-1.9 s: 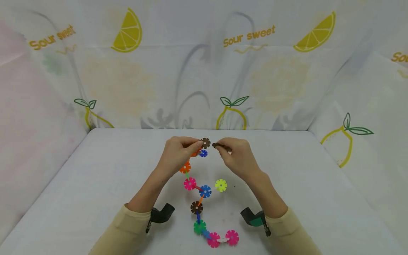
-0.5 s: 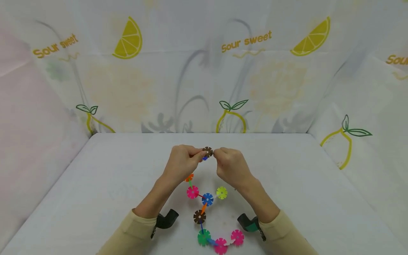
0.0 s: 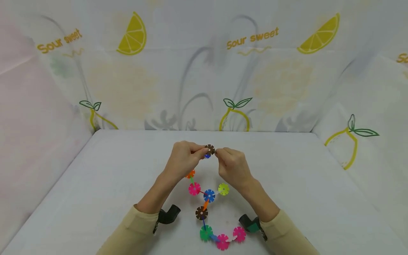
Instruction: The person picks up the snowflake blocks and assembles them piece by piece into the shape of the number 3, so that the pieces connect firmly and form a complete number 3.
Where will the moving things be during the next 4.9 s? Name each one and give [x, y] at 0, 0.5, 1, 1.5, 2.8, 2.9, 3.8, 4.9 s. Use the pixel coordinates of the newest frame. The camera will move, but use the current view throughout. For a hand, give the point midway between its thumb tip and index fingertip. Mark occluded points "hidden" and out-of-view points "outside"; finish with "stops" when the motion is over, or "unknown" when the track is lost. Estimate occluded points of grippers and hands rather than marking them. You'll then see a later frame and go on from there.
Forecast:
multicolored snowflake block chain: [209, 196] [212, 196] [219, 198] [224, 199] [214, 196] [214, 196] [214, 194] [215, 198]
left hand: [206, 151] [206, 150] [206, 148] [207, 150] [203, 147] stops

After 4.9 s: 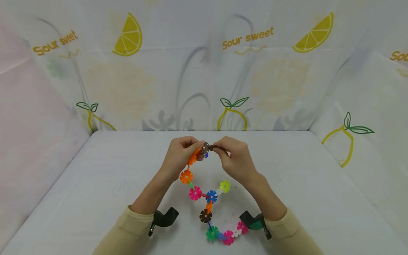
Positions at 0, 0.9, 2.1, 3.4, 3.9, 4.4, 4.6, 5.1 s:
left hand: [200, 146] [201, 146] [201, 145] [204, 149] [203, 149] [205, 150] stops
right hand: [209, 150] [209, 149] [214, 143] [209, 148] [212, 145] [211, 149] [212, 149] [215, 149]

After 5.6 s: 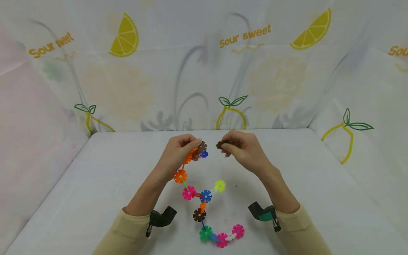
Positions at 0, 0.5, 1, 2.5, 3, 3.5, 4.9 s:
multicolored snowflake block chain: [205, 196] [208, 199] [210, 200] [211, 193] [215, 196] [218, 197] [211, 195]
brown snowflake block: [221, 145] [215, 148] [213, 149] [209, 146] [212, 147] [210, 146] [204, 148]
right hand: [218, 146] [211, 151] [207, 154] [206, 150] [209, 149] [209, 148] [204, 164]

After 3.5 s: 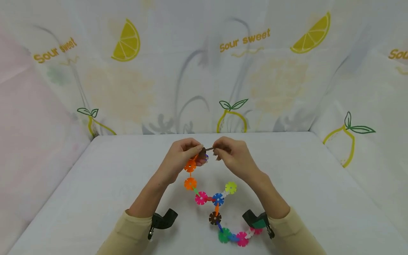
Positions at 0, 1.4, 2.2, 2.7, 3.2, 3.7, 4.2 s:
dark blue snowflake block: [206, 157] [206, 157] [214, 168] [219, 170] [218, 159] [216, 150] [214, 151]
right hand: [209, 151] [204, 167] [210, 172] [215, 174] [215, 161] [213, 150] [211, 151]

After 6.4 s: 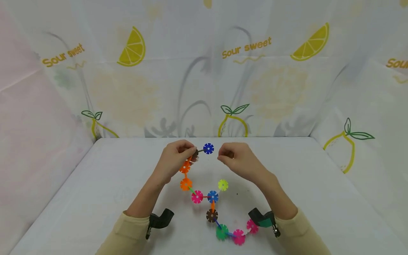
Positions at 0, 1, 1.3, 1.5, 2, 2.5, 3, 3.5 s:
multicolored snowflake block chain: [212, 197] [211, 190] [211, 188] [213, 184] [216, 172] [216, 167] [218, 170] [218, 176]
brown snowflake block: [201, 151] [194, 145] [192, 146] [193, 144] [191, 150] [184, 154] [187, 163] [187, 173]
dark blue snowflake block: [208, 148] [201, 142] [199, 145] [199, 144] [194, 152] [184, 162] [186, 170] [187, 181]
left hand: [193, 150] [185, 144] [182, 142] [181, 141] [180, 140] [180, 143] [183, 154] [182, 166]
right hand: [215, 161] [203, 193] [205, 187] [207, 182] [213, 166] [216, 161] [216, 164] [218, 172]

